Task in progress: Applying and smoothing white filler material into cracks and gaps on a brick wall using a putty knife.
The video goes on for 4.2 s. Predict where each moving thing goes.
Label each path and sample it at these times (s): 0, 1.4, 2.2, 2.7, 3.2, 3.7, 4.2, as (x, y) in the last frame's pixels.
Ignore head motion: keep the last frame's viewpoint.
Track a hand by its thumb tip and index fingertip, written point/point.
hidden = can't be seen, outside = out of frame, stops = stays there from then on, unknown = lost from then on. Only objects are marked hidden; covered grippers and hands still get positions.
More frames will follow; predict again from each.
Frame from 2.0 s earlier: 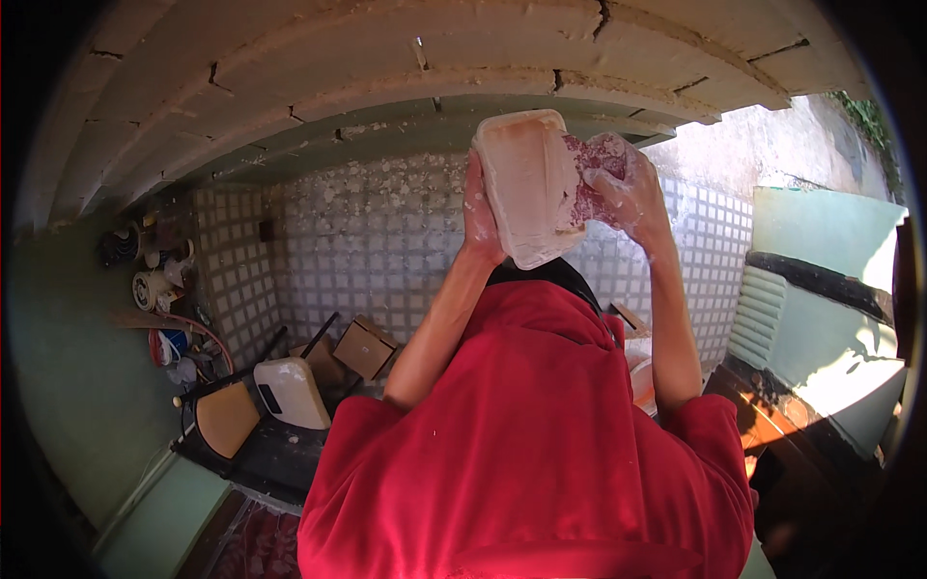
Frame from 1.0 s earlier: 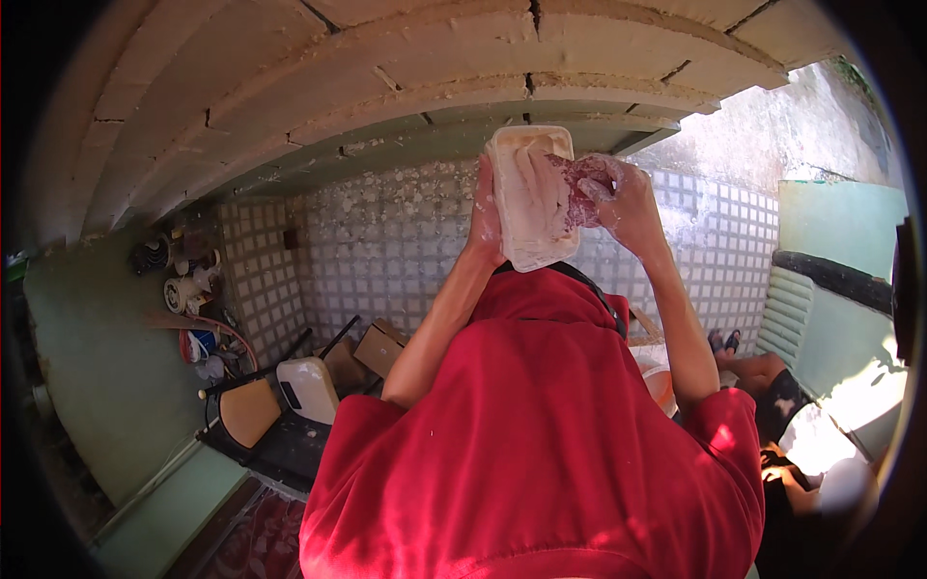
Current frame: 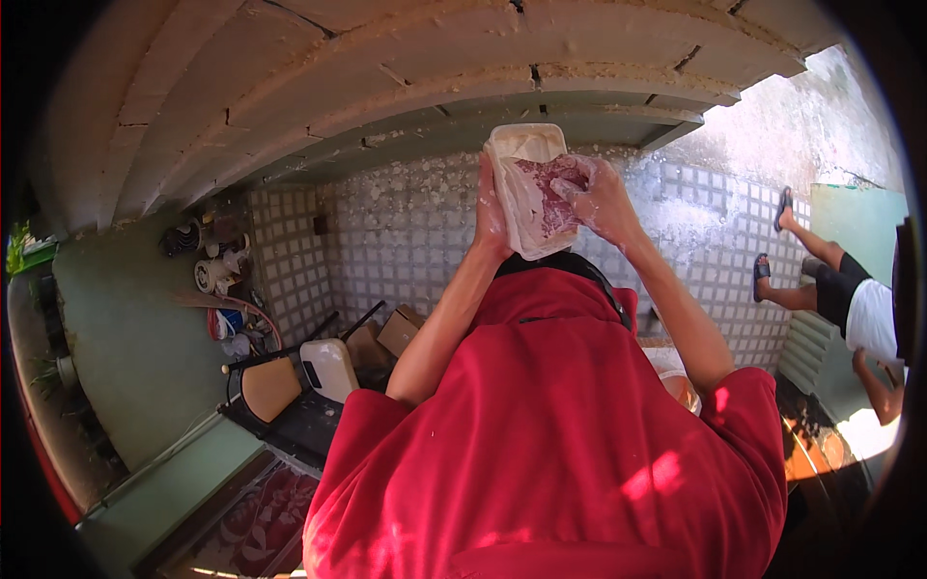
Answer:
white rectangular plastic tub of filler: (530, 191) (453, 142) (368, 229) (372, 229) (377, 228) (373, 229) (359, 235)
reddish putty knife: (550, 190) (508, 72) outside outside outside outside outside
left hand: (476, 154)/(533, 145) (393, 133)/(441, 107) (330, 227)/(355, 201) unknown
right hand: (557, 185)/(552, 174) (520, 84)/(517, 52) outside (468, 15)/outside outside outside (403, 15)/outside

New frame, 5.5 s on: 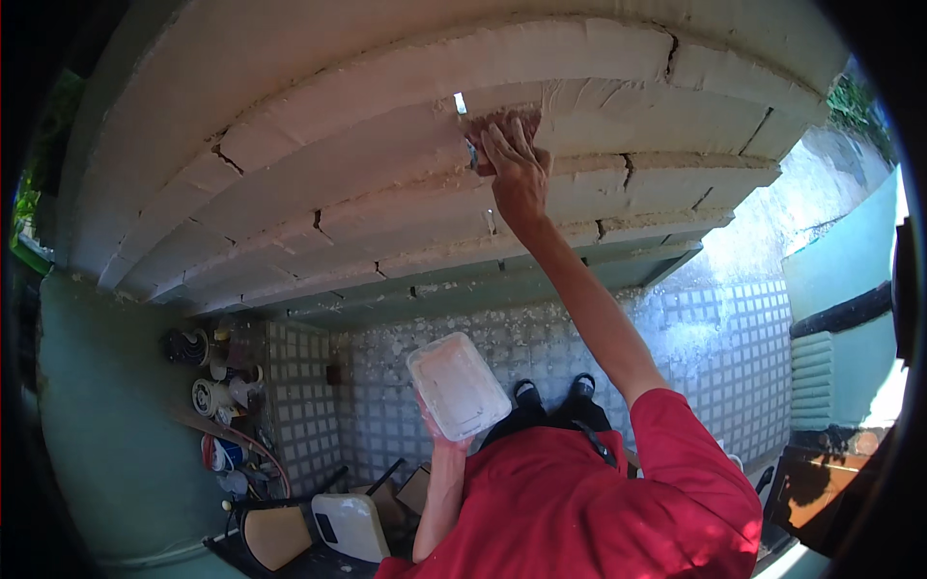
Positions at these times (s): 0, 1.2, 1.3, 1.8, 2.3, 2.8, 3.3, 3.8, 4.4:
white rectangular plastic tub of filler: (458, 385) (454, 387) (457, 386) (480, 366) (488, 348) hidden hidden hidden (462, 360)
reddish putty knife: (504, 138) (591, 128) (598, 104) (626, 182) (615, 154) (603, 165) (579, 165) (566, 158) (575, 142)
left hand: (414, 387)/(437, 359) (413, 387)/(434, 359) (415, 385)/(437, 357) (437, 367)/(460, 338) (449, 351)/(470, 323) unknown
right hand: (500, 162)/(485, 135) (576, 157)/(578, 126) (585, 139)/(588, 108) (635, 175)/(622, 170) (614, 140)/(600, 145) (603, 156)/(591, 160) (572, 157)/(563, 161) (559, 154)/(549, 156) (558, 141)/(551, 154)

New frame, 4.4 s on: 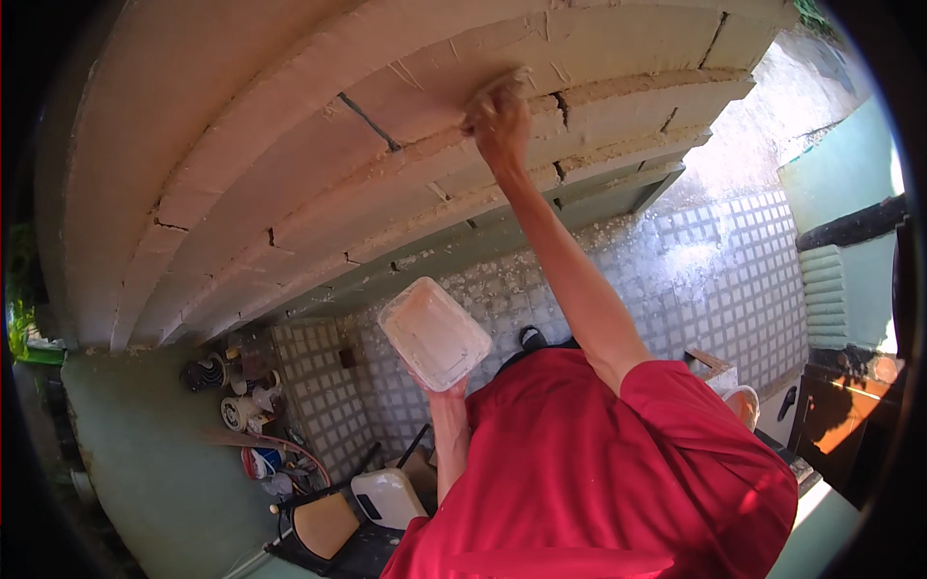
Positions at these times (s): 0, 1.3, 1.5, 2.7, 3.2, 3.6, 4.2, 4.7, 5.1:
white rectangular plastic tub of filler: (435, 334) (412, 333) (407, 338) (399, 347) (398, 354) (400, 347) (391, 357) stops
reddish putty knife: (497, 94) (441, 115) (415, 125) (406, 128) (436, 106) (438, 114) (429, 111) (420, 120) (427, 113)
left hand: (395, 346)/(411, 311) (371, 344)/(387, 310) (368, 351)/(383, 316) (367, 356)/(378, 325) (366, 369)/(373, 338) (362, 360)/(375, 326) (359, 372)/(368, 339) stops
right hand: (477, 98)/(474, 113) (429, 112)/(425, 118) (410, 140)/(406, 143) (391, 128)/(389, 133) (413, 130)/(419, 133) (424, 145)/(427, 123) (448, 131)/(414, 107) (447, 134)/(412, 118) (454, 129)/(424, 108)

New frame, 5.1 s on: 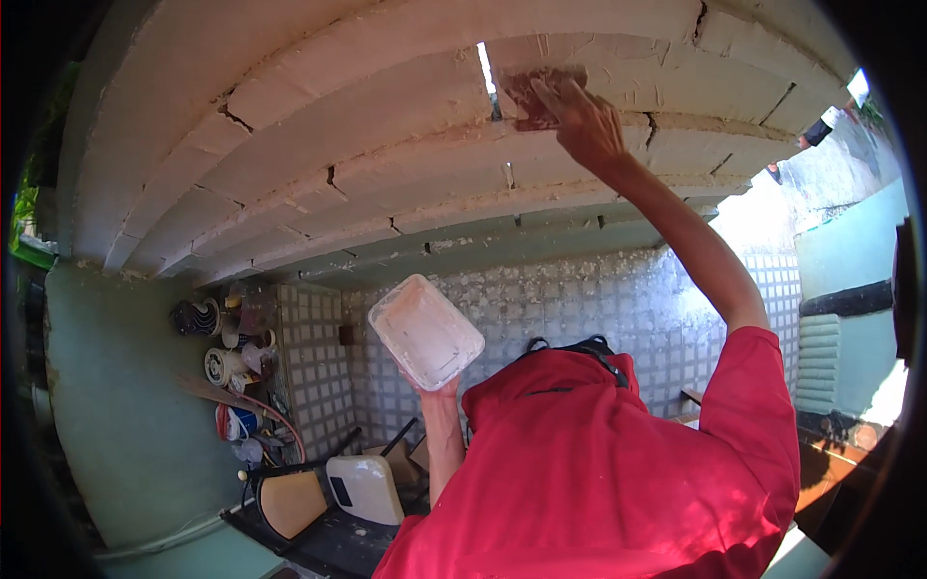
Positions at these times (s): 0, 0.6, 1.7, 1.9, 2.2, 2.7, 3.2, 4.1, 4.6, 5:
white rectangular plastic tub of filler: (426, 331) (436, 326) (469, 313) (473, 320) (457, 341) (478, 319) (463, 318) (444, 345) (441, 354) (425, 361)
reddish putty knife: (537, 94) (505, 93) (694, 109) (665, 102) (562, 106) (666, 82) (529, 81) (504, 78) (526, 89) (545, 106)
left hand: (389, 343)/(405, 309) (397, 335)/(415, 300) (435, 311)/(456, 283) (439, 316)/(455, 288) (426, 344)/(438, 315) (443, 319)/(456, 292) (429, 321)/(442, 290) (409, 351)/(422, 319) (407, 360)/(418, 328) (394, 370)/(404, 338)
right hand: (558, 117)/(536, 88) (525, 122)/(512, 85) (687, 129)/(693, 112) (659, 118)/(663, 107) (567, 140)/(562, 96) (662, 100)/(664, 83) (553, 111)/(540, 69) (511, 108)/(502, 70) (544, 116)/(524, 72) (562, 131)/(548, 96)

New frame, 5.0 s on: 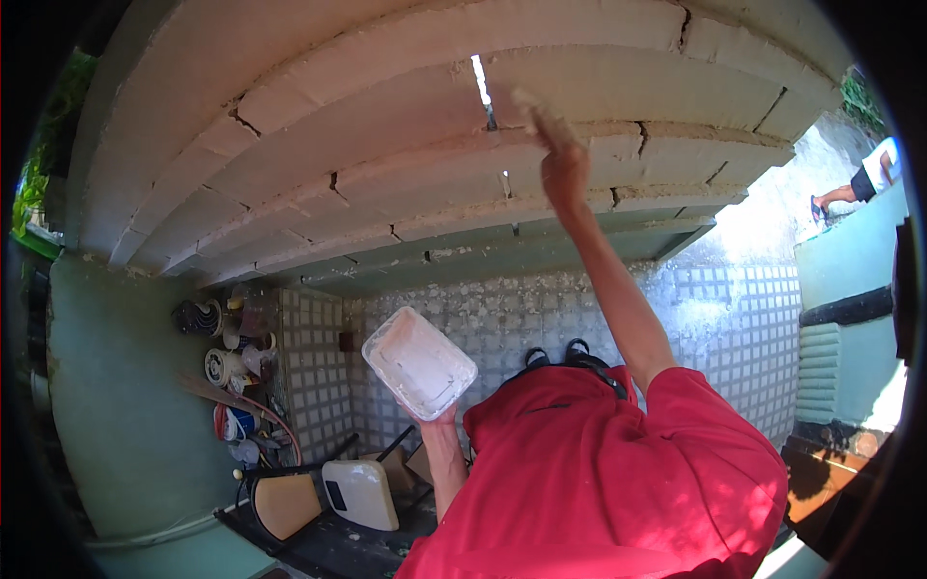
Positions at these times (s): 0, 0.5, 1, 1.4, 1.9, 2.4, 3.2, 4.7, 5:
white rectangular plastic tub of filler: (419, 363) (421, 357) (431, 365) (433, 357) (426, 365) (418, 365) (432, 364) (343, 320) (341, 320)
reddish putty knife: (537, 116) (495, 113) (592, 110) (514, 122) (546, 80) (593, 88) (474, 128) (468, 194) (455, 154)
left hand: (388, 372)/(398, 340) (389, 363)/(399, 333) (399, 366)/(412, 338) (401, 363)/(414, 334) (396, 369)/(406, 341) (387, 371)/(397, 343) (399, 372)/(412, 339) (310, 337)/(329, 304) (310, 324)/(327, 295)
right hand: (554, 140)/(540, 106) (506, 144)/(495, 106) (588, 141)/(586, 109) (528, 141)/(521, 112) (552, 115)/(542, 69) (589, 116)/(587, 80) (483, 163)/(478, 129) (467, 203)/(465, 200) (454, 155)/(450, 154)

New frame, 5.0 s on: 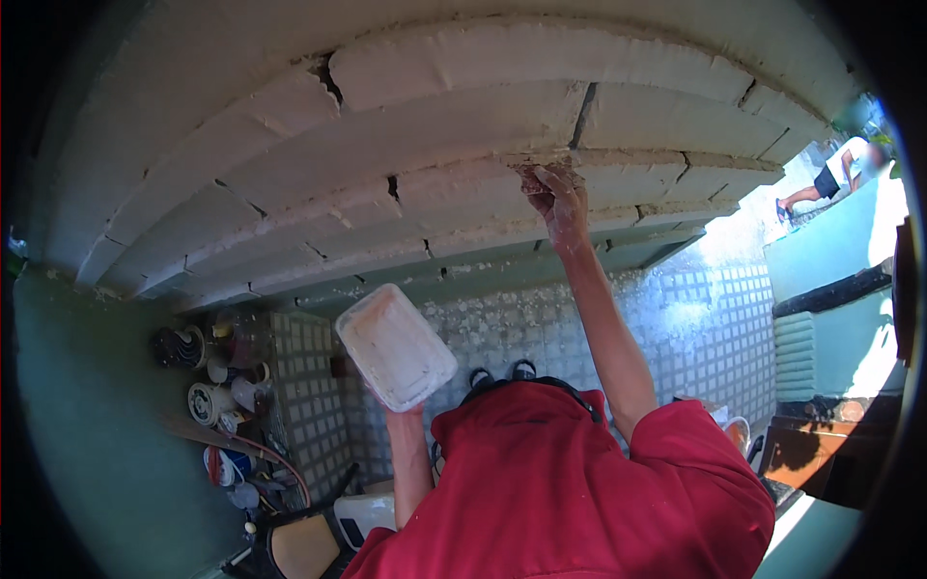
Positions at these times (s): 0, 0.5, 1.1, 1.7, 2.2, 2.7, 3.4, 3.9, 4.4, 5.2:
white rectangular plastic tub of filler: (395, 347) (401, 348) (409, 348) (393, 355) (391, 359) (390, 363) (388, 365) (397, 343) (392, 351) (384, 362)
reddish putty knife: (542, 171) (542, 146) (557, 134) (541, 111) (530, 147) (537, 163) (553, 132) (487, 141) (546, 132) (493, 116)
right hand: (543, 171)/(534, 169) (540, 135)/(532, 136) (568, 137)/(556, 142) (534, 149)/(532, 114) (528, 171)/(525, 138) (528, 184)/(529, 154) (552, 159)/(551, 133) (482, 172)/(482, 147) (544, 147)/(547, 128) (498, 143)/(492, 113)

